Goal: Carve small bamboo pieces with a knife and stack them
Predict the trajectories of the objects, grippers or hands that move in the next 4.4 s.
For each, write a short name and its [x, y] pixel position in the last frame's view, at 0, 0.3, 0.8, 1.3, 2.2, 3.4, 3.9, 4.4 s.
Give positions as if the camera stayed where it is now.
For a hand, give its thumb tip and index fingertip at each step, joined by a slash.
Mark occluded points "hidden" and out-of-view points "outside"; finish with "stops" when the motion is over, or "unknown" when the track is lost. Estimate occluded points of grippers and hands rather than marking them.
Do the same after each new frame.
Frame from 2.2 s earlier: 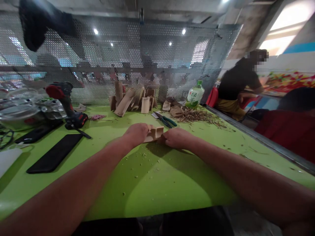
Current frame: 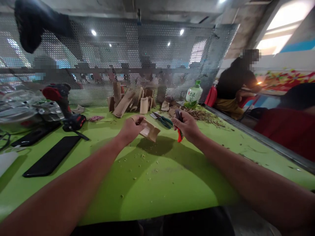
curved bamboo piece: [149, 130] [151, 130] [156, 126] [153, 125] [151, 135] stops
orange-handled utility knife: [179, 127] [178, 129] [173, 133] [173, 135] [158, 133] [158, 135] stops
left hand: [146, 124]/[146, 118] [147, 123]/[147, 119] [150, 119]/[147, 111] [148, 129]/[149, 127] [147, 135]/[153, 133] [146, 134]/[152, 132] [147, 134]/[151, 133] [145, 134]/[151, 130]
right hand: [171, 119]/[177, 121] [165, 126]/[167, 121] [160, 132]/[165, 130] [161, 126]/[165, 129] [159, 135]/[162, 138] [159, 137]/[164, 143] stops

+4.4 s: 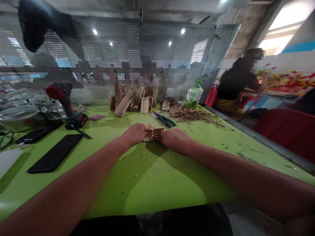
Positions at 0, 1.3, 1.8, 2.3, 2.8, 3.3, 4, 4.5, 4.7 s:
curved bamboo piece: [153, 134] [153, 133] [152, 133] [153, 133] [153, 133] [153, 134] [154, 133] [153, 133] [155, 125]
orange-handled utility knife: [158, 136] hidden [158, 135] [159, 135] [160, 133] [159, 134] [158, 134] [168, 128] [175, 121]

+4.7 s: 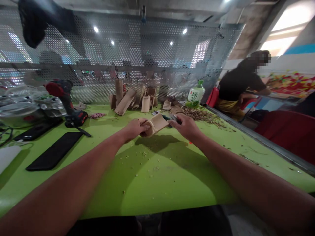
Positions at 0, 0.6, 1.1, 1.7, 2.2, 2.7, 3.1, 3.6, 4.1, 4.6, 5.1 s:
curved bamboo piece: [156, 125] [159, 127] [151, 128] [154, 135] stops
orange-handled utility knife: [176, 121] [175, 126] [171, 123] [163, 128] [160, 130] [161, 132] [161, 129] [160, 130] [160, 133] [161, 135] [162, 131]
left hand: [150, 128]/[151, 125] [161, 133]/[160, 124] [146, 127]/[147, 120] [150, 130]/[151, 130] [149, 132]/[149, 134] [150, 133]/[149, 134] [152, 132]/[149, 135] [151, 132]/[149, 135] [150, 133]/[149, 135] [151, 133]/[151, 132] [152, 133]/[152, 131]
right hand: [168, 121]/[175, 124] [166, 129]/[171, 132] [165, 126]/[167, 126] [163, 129]/[165, 131] [161, 131]/[164, 135] [161, 132]/[164, 135] [162, 131]/[166, 135] [161, 131]/[165, 135] [161, 136]/[162, 138] [165, 139]/[163, 142] [161, 131]/[165, 135]

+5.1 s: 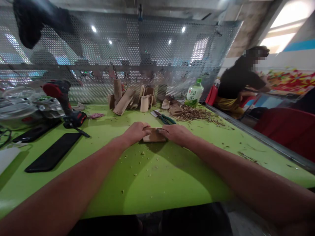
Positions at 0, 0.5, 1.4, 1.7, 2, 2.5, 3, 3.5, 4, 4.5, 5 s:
orange-handled utility knife: [161, 130] [161, 128] [159, 129] [159, 130] [160, 133] [161, 127] [159, 130] [162, 135] [163, 137] [167, 134] [162, 135]
right hand: [159, 130]/[164, 134] [161, 128]/[165, 132] [160, 130]/[164, 133] [161, 134]/[161, 134] [161, 135]/[160, 137] [160, 127]/[164, 131] [159, 131]/[163, 133] [160, 134]/[161, 136] [162, 138]/[167, 141] [165, 135]/[169, 138] [163, 135]/[165, 138]

